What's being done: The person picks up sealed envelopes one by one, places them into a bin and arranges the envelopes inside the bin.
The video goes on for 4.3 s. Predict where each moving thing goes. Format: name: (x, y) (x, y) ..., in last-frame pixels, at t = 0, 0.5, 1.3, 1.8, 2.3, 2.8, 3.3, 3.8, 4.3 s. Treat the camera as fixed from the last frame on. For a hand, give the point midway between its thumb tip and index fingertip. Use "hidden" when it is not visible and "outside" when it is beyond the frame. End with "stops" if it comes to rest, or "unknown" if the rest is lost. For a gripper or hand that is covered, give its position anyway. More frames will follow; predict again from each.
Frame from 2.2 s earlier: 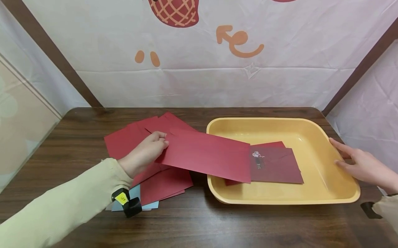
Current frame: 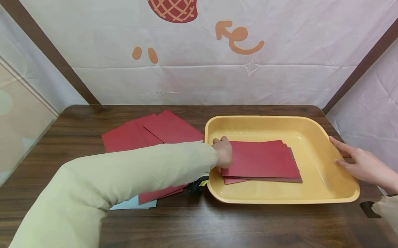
red envelope: (175, 132) (175, 132) (175, 132) (175, 132) (173, 138) (169, 141) (161, 147) (157, 150) (157, 150)
left hand: (218, 153) (216, 156) (210, 149) (173, 147) (174, 145) (170, 150) (165, 155) (160, 156) (130, 142)

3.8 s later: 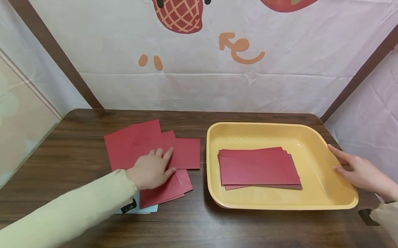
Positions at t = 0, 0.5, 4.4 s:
left hand: (163, 160) (134, 146) unknown

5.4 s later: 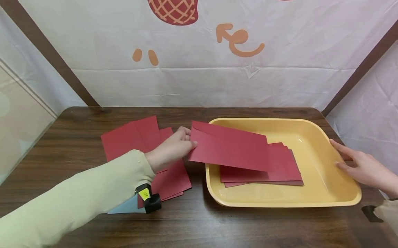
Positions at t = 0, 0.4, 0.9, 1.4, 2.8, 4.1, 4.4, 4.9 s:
red envelope: (228, 147) (251, 153) (262, 157) (261, 160) (259, 162) stops
red envelope: (123, 145) (123, 145) (123, 145) (123, 145) (123, 145) (123, 145) (125, 154) (126, 159)
red envelope: (174, 172) (174, 172) (174, 172) (174, 172) (174, 172) (174, 172) (174, 172) (174, 161)
left hand: (187, 140) (213, 146) (225, 149) (220, 146) (218, 145) (142, 161) (133, 164) (136, 166)

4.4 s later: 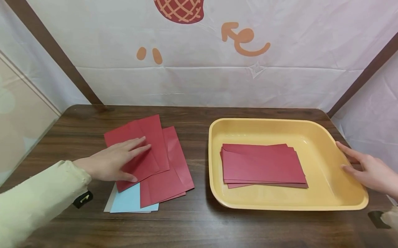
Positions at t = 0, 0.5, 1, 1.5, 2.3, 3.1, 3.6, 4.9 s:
red envelope: (130, 155) (131, 160) (136, 167) (138, 172) (141, 172) (140, 172) (141, 171) (147, 161)
red envelope: (174, 162) (177, 160) (182, 151) (182, 151) (185, 150) stops
red envelope: (160, 185) (166, 184) (178, 176) (184, 182) stops
left hand: (137, 164) (139, 166) (152, 165) (156, 166) (117, 160) (115, 169) (113, 168) (104, 147)

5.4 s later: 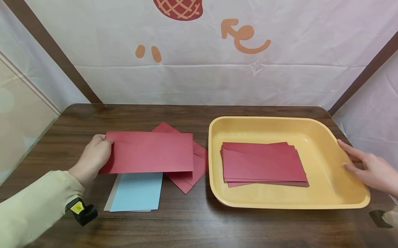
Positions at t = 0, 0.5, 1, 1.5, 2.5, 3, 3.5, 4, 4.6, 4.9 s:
red envelope: (149, 152) (162, 144) (192, 141) (227, 146) (261, 155) (263, 160) (263, 163) stops
left hand: (104, 141) (117, 130) (149, 126) (187, 128) (223, 133) (223, 141) (223, 147) (222, 151) (217, 142) (202, 143)

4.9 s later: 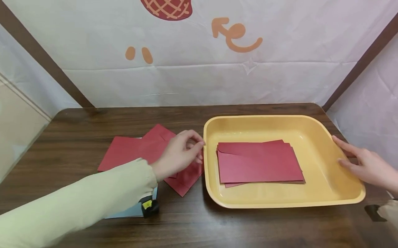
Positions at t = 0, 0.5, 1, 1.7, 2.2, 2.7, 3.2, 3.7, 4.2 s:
red envelope: (139, 152) (139, 152) (146, 157) (145, 158) (148, 161) (150, 161) (148, 161) (147, 160) (145, 158)
left hand: (196, 145) (149, 151) (128, 152) (134, 162) (137, 164) (117, 159) (116, 163) (113, 159) (106, 149)

